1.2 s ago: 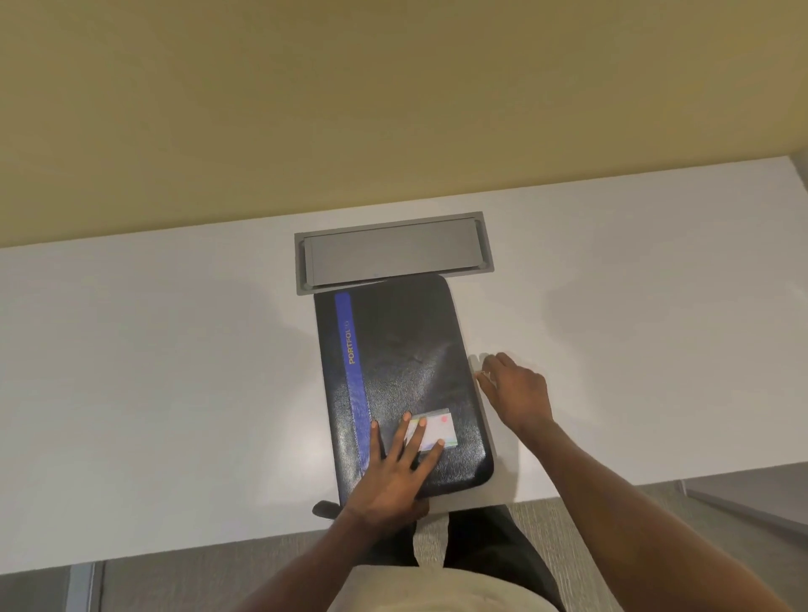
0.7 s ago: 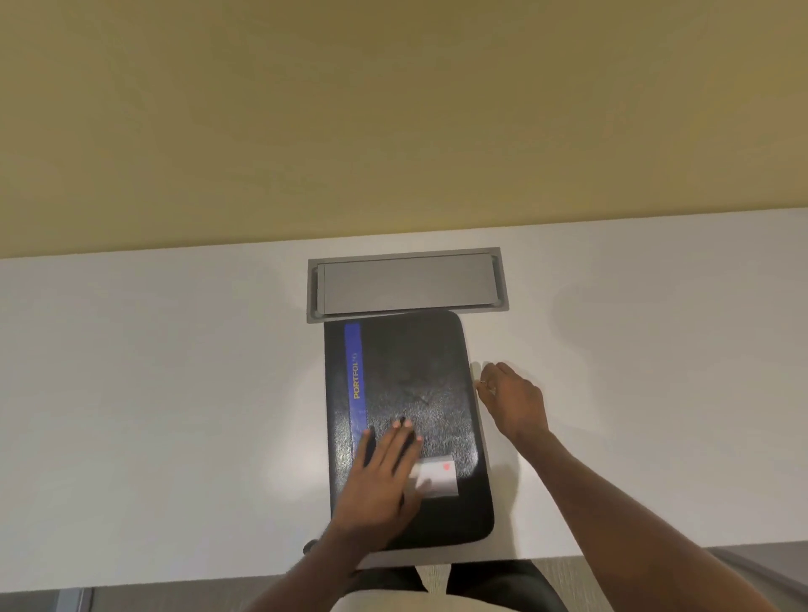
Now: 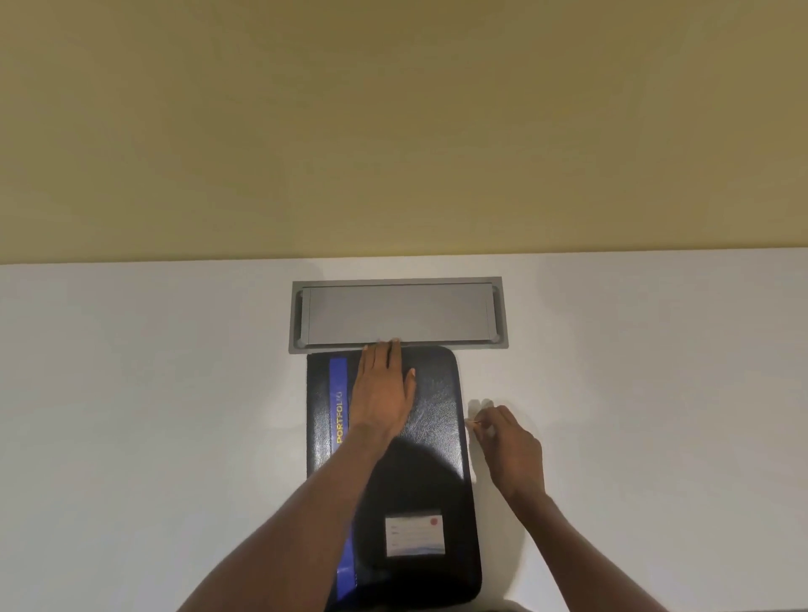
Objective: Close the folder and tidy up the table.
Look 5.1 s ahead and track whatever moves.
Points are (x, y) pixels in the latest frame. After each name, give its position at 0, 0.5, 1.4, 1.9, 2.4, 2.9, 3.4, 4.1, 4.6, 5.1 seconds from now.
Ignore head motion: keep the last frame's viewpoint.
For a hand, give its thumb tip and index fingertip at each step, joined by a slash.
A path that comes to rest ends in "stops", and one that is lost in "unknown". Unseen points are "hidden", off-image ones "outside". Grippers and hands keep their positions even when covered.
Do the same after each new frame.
black zippered portfolio folder with blue stripe: (390, 467) (395, 470) (401, 464) (395, 465) (392, 472) (392, 472) (390, 471) (363, 429) (349, 371) (349, 375)
left hand: (410, 367)/(392, 339) (407, 364)/(402, 346) (424, 376)/(422, 359) unknown
right hand: (474, 424)/(480, 427) (469, 354)/(468, 353) (357, 332)/(349, 336) (345, 334)/(338, 327) (371, 379)/(380, 340) (399, 499)/(442, 450) (426, 502)/(463, 469) (417, 411)/(426, 410) (403, 353)/(411, 355) (386, 378)/(415, 359)

